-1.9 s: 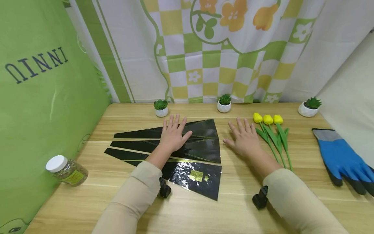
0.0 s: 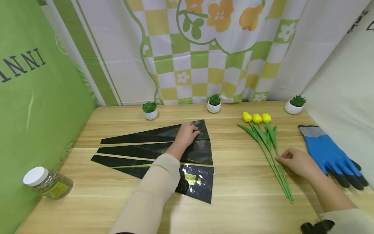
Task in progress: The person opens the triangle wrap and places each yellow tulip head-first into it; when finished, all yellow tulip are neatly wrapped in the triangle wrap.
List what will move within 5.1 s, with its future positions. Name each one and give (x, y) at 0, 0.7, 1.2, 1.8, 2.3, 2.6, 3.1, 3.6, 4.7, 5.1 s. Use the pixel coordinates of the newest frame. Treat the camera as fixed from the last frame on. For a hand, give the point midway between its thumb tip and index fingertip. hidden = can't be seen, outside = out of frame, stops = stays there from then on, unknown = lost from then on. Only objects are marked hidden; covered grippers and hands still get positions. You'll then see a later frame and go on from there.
yellow tulip: (278, 154) (283, 148) (273, 127) (254, 117) (260, 120) (246, 123) (230, 125) (223, 125) (223, 127) (221, 127)
right hand: (280, 157) (286, 153) (273, 129) (249, 123) (247, 122) (233, 125) (218, 126) (212, 128) (242, 121) (242, 121)

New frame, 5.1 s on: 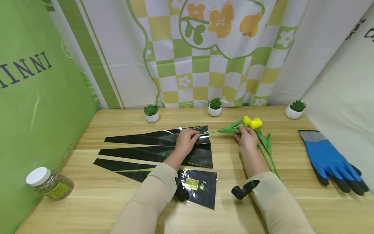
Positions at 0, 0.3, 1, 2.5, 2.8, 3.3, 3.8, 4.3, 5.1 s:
yellow tulip: (222, 131) (217, 131) (204, 132) (195, 133) (188, 134) (176, 135) (172, 136) stops
right hand: (243, 125) (237, 126) (223, 126) (230, 127) (224, 129) (213, 131) (209, 132) (207, 132) (230, 131)

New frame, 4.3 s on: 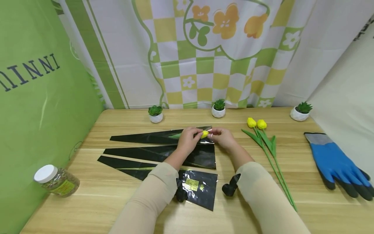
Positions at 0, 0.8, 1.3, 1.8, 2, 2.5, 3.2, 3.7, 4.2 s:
yellow tulip: (275, 158) (275, 158) (275, 158) (275, 158) (275, 158) (276, 160) (279, 158) (272, 141) (264, 133)
left hand: (206, 132) (206, 132) (206, 133) (206, 144) (208, 149) (208, 150) (208, 148) (210, 151) (209, 148)
right hand: (210, 134) (234, 132) (252, 135) (277, 141) (278, 148) (276, 159) (280, 157) (269, 143) (260, 135)

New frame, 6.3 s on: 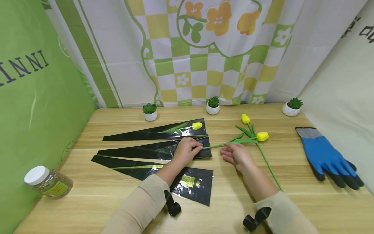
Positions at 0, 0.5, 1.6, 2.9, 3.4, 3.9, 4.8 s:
yellow tulip: (227, 144) (227, 144) (226, 144) (212, 141) (206, 142) (206, 143) (198, 147)
right hand: (229, 143) (257, 131) (250, 135) (236, 134) (229, 136) (239, 134) (236, 137)

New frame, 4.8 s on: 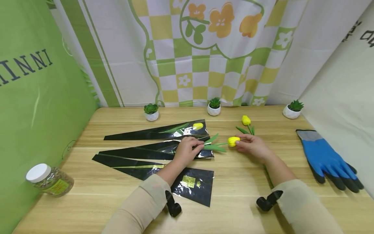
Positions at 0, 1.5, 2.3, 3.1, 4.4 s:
yellow tulip: (199, 148) (173, 150) (170, 150) (167, 144) (166, 143)
right hand: (237, 138) (210, 144) (218, 144) (261, 155) (261, 154)

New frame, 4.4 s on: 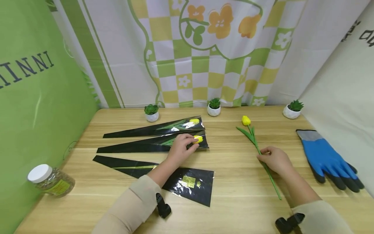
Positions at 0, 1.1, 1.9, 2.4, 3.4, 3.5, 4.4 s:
yellow tulip: (260, 154) (255, 146) (260, 138) (261, 137) (235, 149) (233, 150) (227, 154)
left hand: (201, 143) (209, 167) (212, 161) stops
right hand: (261, 154) (254, 147) (255, 141) (255, 141) (231, 150) (229, 151) (225, 155)

